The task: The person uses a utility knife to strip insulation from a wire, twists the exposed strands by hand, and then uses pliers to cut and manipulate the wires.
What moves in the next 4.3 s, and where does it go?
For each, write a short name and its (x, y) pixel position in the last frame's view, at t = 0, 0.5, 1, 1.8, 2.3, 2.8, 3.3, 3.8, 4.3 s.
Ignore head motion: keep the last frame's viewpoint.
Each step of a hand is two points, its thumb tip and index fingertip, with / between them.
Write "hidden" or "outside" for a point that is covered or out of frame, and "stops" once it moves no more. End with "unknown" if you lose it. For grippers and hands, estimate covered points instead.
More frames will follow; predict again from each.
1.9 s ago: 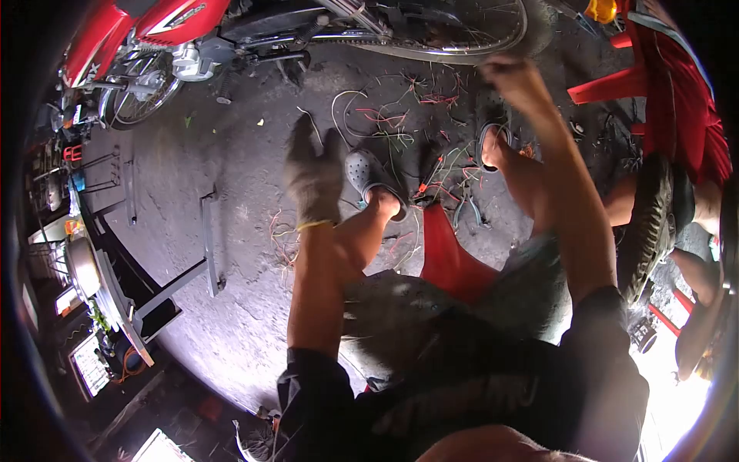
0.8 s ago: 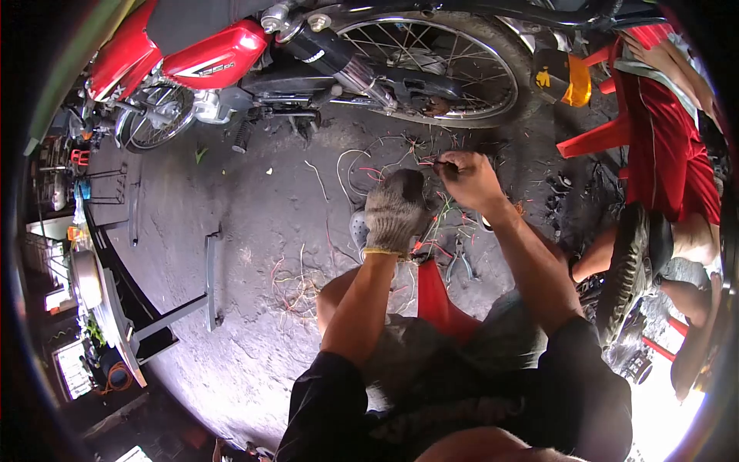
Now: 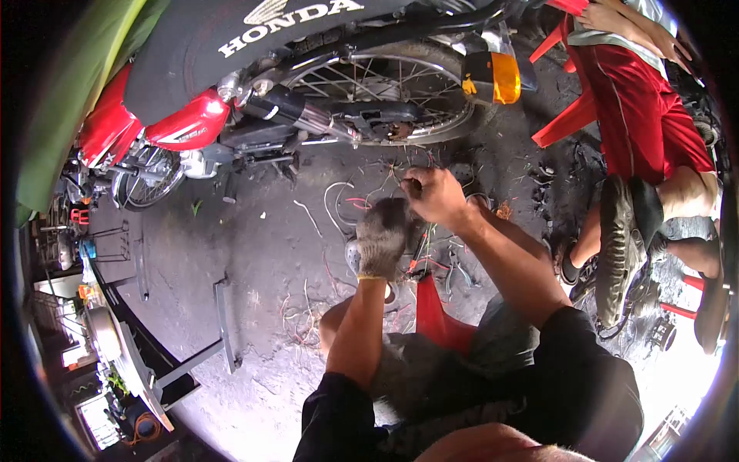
left hand: (405, 215)/(401, 206) (363, 162)/(363, 157) (379, 147)/(381, 141) (380, 145)/(388, 149) (387, 157)/(388, 160) (391, 155)/(390, 158) (387, 147)/(385, 144) (380, 136)/(377, 131) (390, 138)/(388, 137)
right hand: (408, 184)/(410, 181) (422, 128)/(416, 124) (405, 137)/(402, 135) (406, 127)/(408, 124) (418, 133)/(421, 129) (409, 129)/(408, 124) (412, 128)/(413, 124) (407, 132)/(411, 124) (410, 120)/(411, 124)

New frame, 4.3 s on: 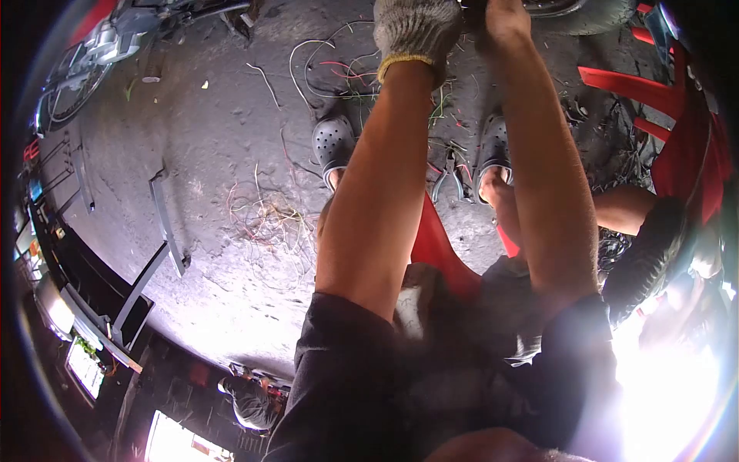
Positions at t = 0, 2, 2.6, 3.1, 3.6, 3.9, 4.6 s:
left hand: outside outside/(441, 1) outside outside outside outside outside

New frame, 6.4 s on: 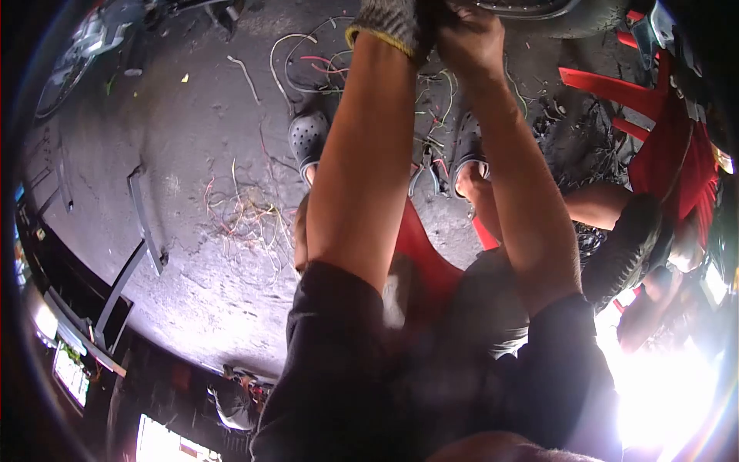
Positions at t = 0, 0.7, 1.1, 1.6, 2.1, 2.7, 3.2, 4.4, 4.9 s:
orange and black utility knife: hidden (395, 159) (395, 159) (395, 159) (390, 136) (466, 277) (450, 440) outside outside
long green wire: hidden (434, 56) (441, 206) (327, 228) (332, 141) (384, 351) outside (406, 423) (402, 425)
left hand: outside (432, 87)/(419, 80) (404, 238)/(405, 258) (317, 351)/(310, 343) (292, 357)/(284, 356) (360, 395)/(363, 386) (391, 455)/(400, 442) (400, 435)/(402, 426) (398, 432)/(403, 435)
right hand: (436, 15)/(434, 14) (412, 150)/(413, 133) (424, 308)/(419, 289) (457, 163)/(464, 161) (380, 140)/(405, 136) (449, 218)/(445, 216) (449, 375)/(442, 359) (403, 423)/(403, 412) (411, 421)/(409, 406)

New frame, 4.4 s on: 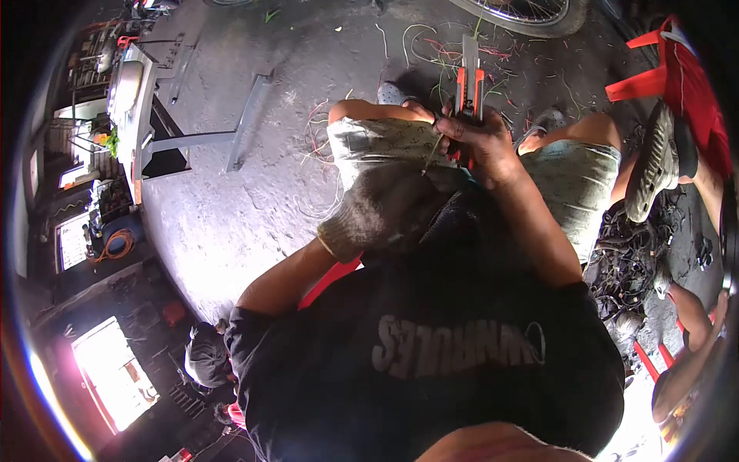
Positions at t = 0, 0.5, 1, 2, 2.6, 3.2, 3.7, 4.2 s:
orange and black utility knife: (469, 92) (463, 111) (476, 182) (494, 170) (520, 127) (492, 146) (516, 114) (504, 115)
long green wire: (445, 125) (441, 117) (447, 116) (457, 109) (466, 120) (462, 117) (461, 112) (460, 108)
left hand: (423, 198)/(431, 186) (419, 204)/(430, 181) (423, 201)/(429, 186) (422, 207)/(435, 183) (434, 211)/(451, 191) (450, 195)/(451, 174) (433, 208)/(447, 190) (445, 186)/(443, 165)
right hand: (442, 121)/(446, 109) (450, 138)/(450, 135) (464, 202)/(469, 172) (476, 188)/(487, 156) (472, 143)/(480, 126) (462, 148)/(467, 130) (465, 129)/(476, 111) (458, 131)/(468, 117)

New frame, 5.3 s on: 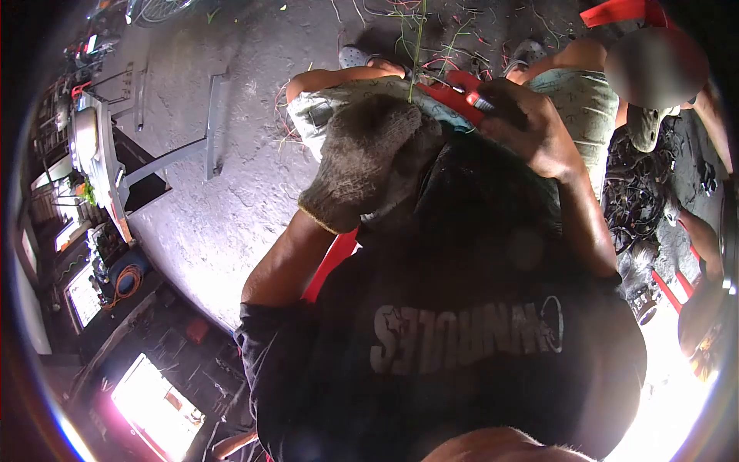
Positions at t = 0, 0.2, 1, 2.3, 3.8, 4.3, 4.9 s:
orange and black utility knife: (485, 104) (475, 114) (553, 30) (548, 26) (455, 30) (457, 95) (457, 100)
long green wire: (417, 55) (416, 54) (410, 50) (407, 42) (433, 55) (418, 40) (422, 40)
left hand: (422, 126)/(418, 120) (423, 119)/(420, 104) (419, 120)/(414, 105) (409, 117)/(414, 93) (426, 121)/(427, 108) (433, 115)/(431, 96) (414, 99)/(420, 87)
right hand: (482, 127)/(481, 90) (484, 137)/(480, 100) (532, 65)/(530, 41) (528, 61)/(529, 40) (426, 58)/(419, 64) (476, 111)/(475, 84) (473, 117)/(471, 91)

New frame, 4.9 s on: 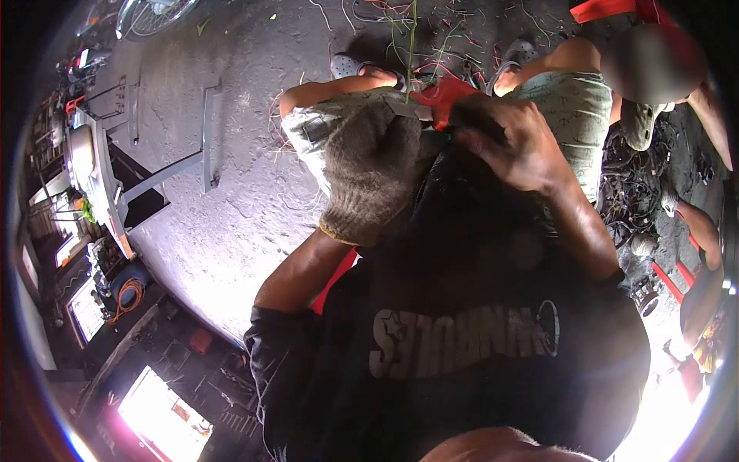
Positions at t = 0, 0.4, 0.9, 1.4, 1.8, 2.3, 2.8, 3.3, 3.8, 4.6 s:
orange and black utility knife: (448, 115) (514, 38) (463, 39) (455, 31) (447, 44) (476, 41) (469, 96) (454, 86) (519, 27) (461, 80)
long green wire: (411, 55) (409, 50) (411, 48) (430, 67) (431, 69) (442, 39) (423, 28) (424, 28) (430, 14) (428, 20)
left hand: (405, 117)/(411, 104) (414, 118)/(403, 102) (425, 128)/(415, 121) (428, 136)/(419, 124) (421, 101)/(429, 79) (431, 86)/(428, 81) (421, 83)/(418, 80) (421, 95)/(415, 93) (425, 101)/(426, 79) (434, 99)/(426, 91)
right hand: (465, 133)/(462, 105) (505, 58)/(503, 46) (441, 66)/(446, 76) (440, 62)/(441, 78) (435, 71)/(437, 75) (458, 56)/(457, 69) (482, 121)/(479, 98) (462, 102)/(460, 85) (512, 44)/(510, 29) (469, 95)/(464, 76)

